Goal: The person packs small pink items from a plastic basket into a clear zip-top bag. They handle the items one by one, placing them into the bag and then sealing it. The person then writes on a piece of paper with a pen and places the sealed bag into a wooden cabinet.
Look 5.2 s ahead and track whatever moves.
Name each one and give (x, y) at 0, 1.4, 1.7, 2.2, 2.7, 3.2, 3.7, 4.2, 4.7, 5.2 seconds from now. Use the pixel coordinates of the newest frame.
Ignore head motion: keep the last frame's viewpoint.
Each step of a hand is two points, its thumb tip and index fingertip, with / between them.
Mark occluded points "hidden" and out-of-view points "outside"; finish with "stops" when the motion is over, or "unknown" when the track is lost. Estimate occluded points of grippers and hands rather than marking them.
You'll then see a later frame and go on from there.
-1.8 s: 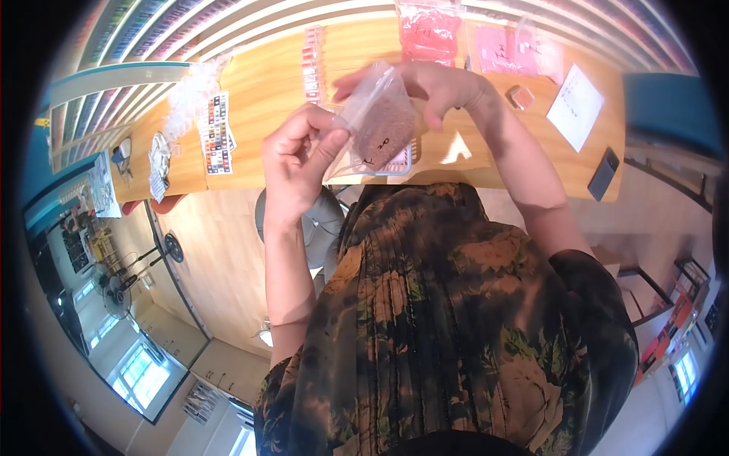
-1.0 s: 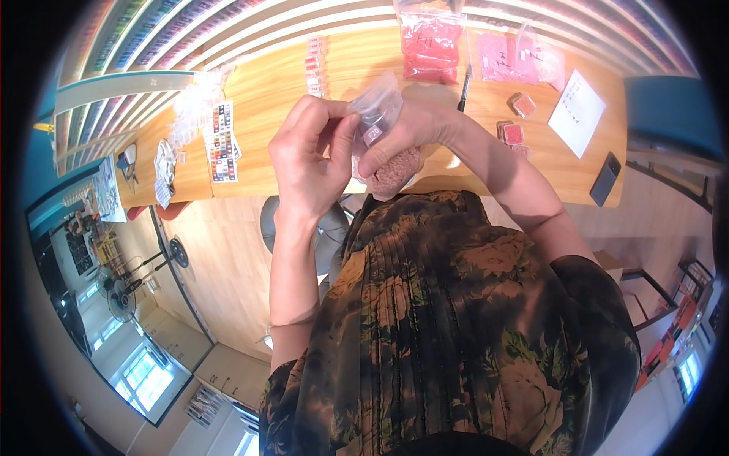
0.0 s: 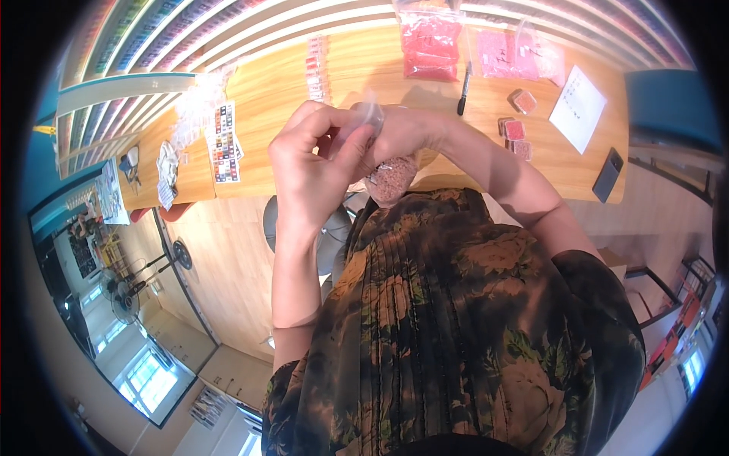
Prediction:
zip bag of brown beads: (387, 169) (386, 174) (380, 173) (374, 171) (382, 181) (382, 185) (382, 181) (379, 181) (384, 163) (445, 108)
left hand: (367, 133)/(356, 124) (372, 134)/(350, 134) (373, 139)/(352, 125) (335, 144)/(329, 136) (344, 178)/(343, 168) (353, 162)/(343, 160) (355, 146)/(347, 151) (353, 139)/(346, 146) (369, 119)/(366, 122) (397, 64)/(410, 46)
right hand: (351, 182)/(332, 166) (349, 192)/(335, 176) (337, 180)/(324, 163) (337, 187)/(329, 171) (356, 207)/(351, 193) (340, 206)/(329, 189) (335, 175)/(331, 169) (344, 172)/(341, 168) (375, 142)/(370, 131) (476, 67)/(465, 70)

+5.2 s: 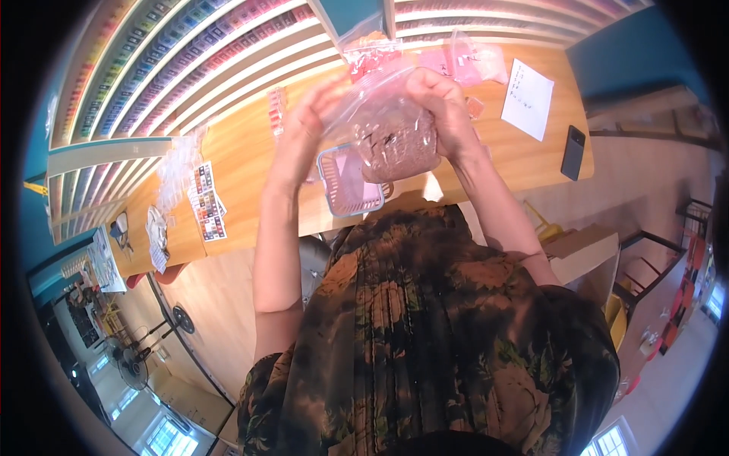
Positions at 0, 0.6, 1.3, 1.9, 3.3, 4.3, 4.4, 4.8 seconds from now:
zip bag of brown beads: (390, 131) (390, 102) (387, 85) (379, 77) (372, 80) stops
zip bag of pink beads: (439, 63) (439, 63) (439, 63) (439, 63) (418, 96) (343, 178) (346, 181) (352, 176)
left hand: (341, 101)/(351, 83) (396, 129)/(386, 113) (379, 103)/(380, 103) (378, 112)/(371, 97) (359, 156)/(357, 150) (332, 191)/(335, 191) (338, 189)/(341, 188) (358, 185)/(355, 186)
right hand: (408, 87)/(400, 92) (399, 135)/(396, 109) (397, 90)/(396, 83) (390, 113)/(392, 92) (456, 85)/(446, 84) (360, 193)/(356, 189) (353, 180)/(351, 179) (352, 174)/(354, 175)

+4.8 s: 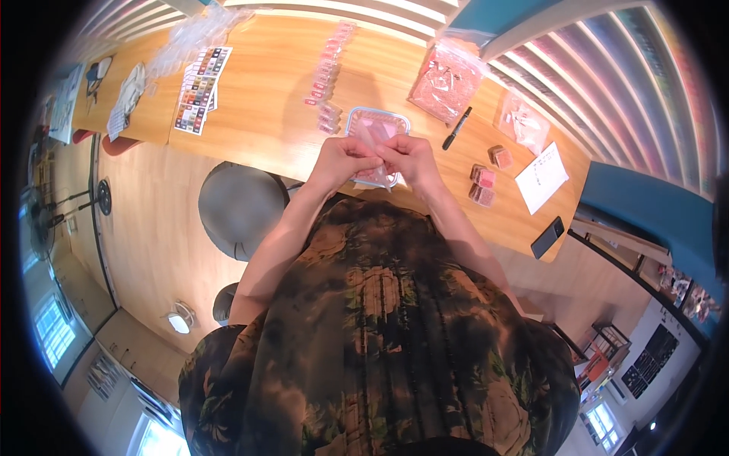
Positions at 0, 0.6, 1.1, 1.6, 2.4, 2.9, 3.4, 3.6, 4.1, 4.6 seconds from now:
small clear hinged box: (330, 112) (330, 112) (330, 112) (330, 112) (332, 106) (340, 101) (338, 117) (351, 123) (366, 128) (368, 127)
left hand: (376, 160)/(373, 159) (382, 160)/(379, 158) (379, 153)/(371, 158) (361, 154)/(351, 155) (331, 159)/(333, 167) (322, 154)/(320, 159) (350, 131)/(332, 98) (361, 135)/(348, 104) (374, 142)/(354, 108) (368, 147)/(353, 108)
right hand: (377, 147)/(376, 149) (385, 151)/(385, 154) (395, 149)/(399, 155) (412, 136)/(422, 140) (344, 105)/(322, 103) (353, 108)/(331, 93) (353, 112)/(350, 95) (357, 122)/(357, 118) (400, 104)/(387, 108) (384, 117)/(383, 116)

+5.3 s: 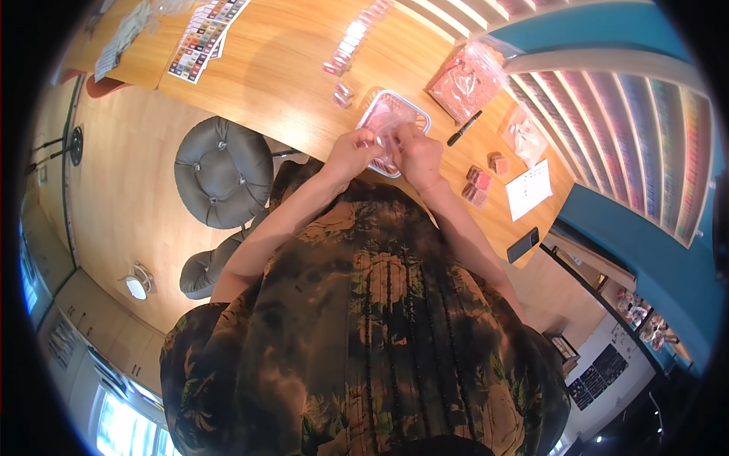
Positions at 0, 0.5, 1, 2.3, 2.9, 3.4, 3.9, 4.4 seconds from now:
small clear hinged box: (390, 139) (398, 137) (404, 138) (410, 132) (398, 130) (403, 134) (388, 140) (395, 139)
left hand: (381, 151)/(381, 150) (390, 146)/(383, 147) (389, 147)/(383, 146) (406, 149)/(402, 117) (377, 133)/(365, 138) (382, 139)/(375, 143) (375, 149)/(375, 147) (382, 151)/(375, 150)
right hand: (389, 138)/(398, 139) (410, 137)/(411, 138) (415, 138)/(417, 143) (428, 130)/(428, 132) (412, 125)/(413, 128) (413, 131)/(418, 136) (383, 138)/(394, 134) (398, 135)/(399, 136)

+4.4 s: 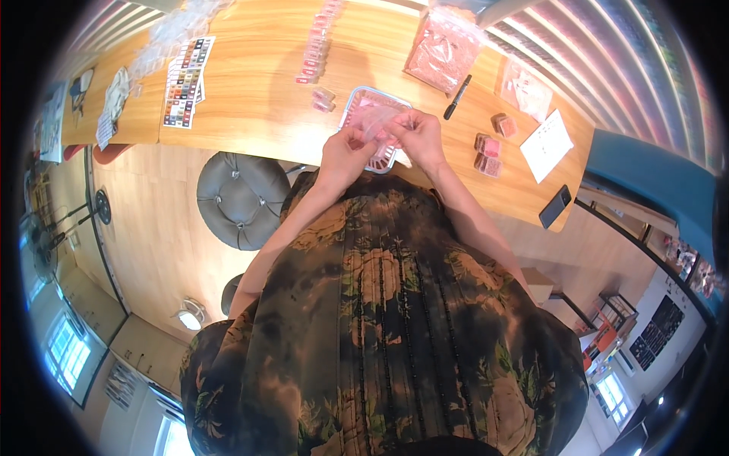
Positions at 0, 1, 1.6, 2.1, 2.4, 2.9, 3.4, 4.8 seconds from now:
small clear hinged box: (382, 129) (385, 134) (398, 128) (463, 184) (479, 181) stops
small clear hinged box: (322, 105) (322, 105) (322, 105) (322, 105) (322, 105) (315, 109) (356, 132) (372, 138)
left hand: (376, 143)/(369, 144) (378, 145)/(371, 110) (399, 133)/(387, 116) (408, 139)/(406, 136) (308, 96)/(310, 94) (330, 114)/(308, 104) (356, 149)/(351, 120) (368, 143)/(368, 145)
right hand: (389, 123)/(390, 124) (404, 124)/(401, 124) (403, 140)/(408, 123) (451, 190)/(471, 184) (473, 187)/(491, 187) (466, 186)/(474, 180) (359, 139)/(371, 126) (374, 135)/(376, 131)

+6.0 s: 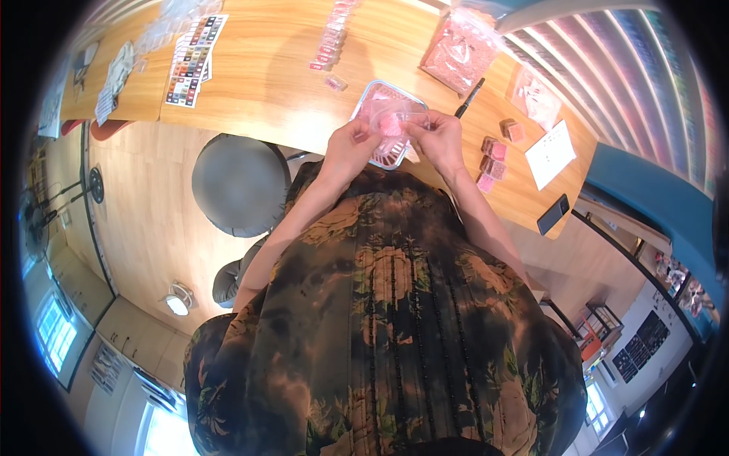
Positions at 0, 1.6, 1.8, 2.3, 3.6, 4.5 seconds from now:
small clear hinged box: (391, 124) (396, 128) (396, 128) (399, 129) (437, 140) (486, 192)
left hand: (380, 136)/(375, 138) (381, 143)/(377, 142) (384, 142)/(378, 142) (385, 143)/(378, 140) (430, 142)/(430, 125) (318, 104)/(311, 95)
right hand: (405, 123)/(408, 126) (410, 123)/(412, 129) (410, 124)/(413, 130) (415, 124)/(417, 130) (428, 155)/(451, 134) (476, 187)/(497, 192)

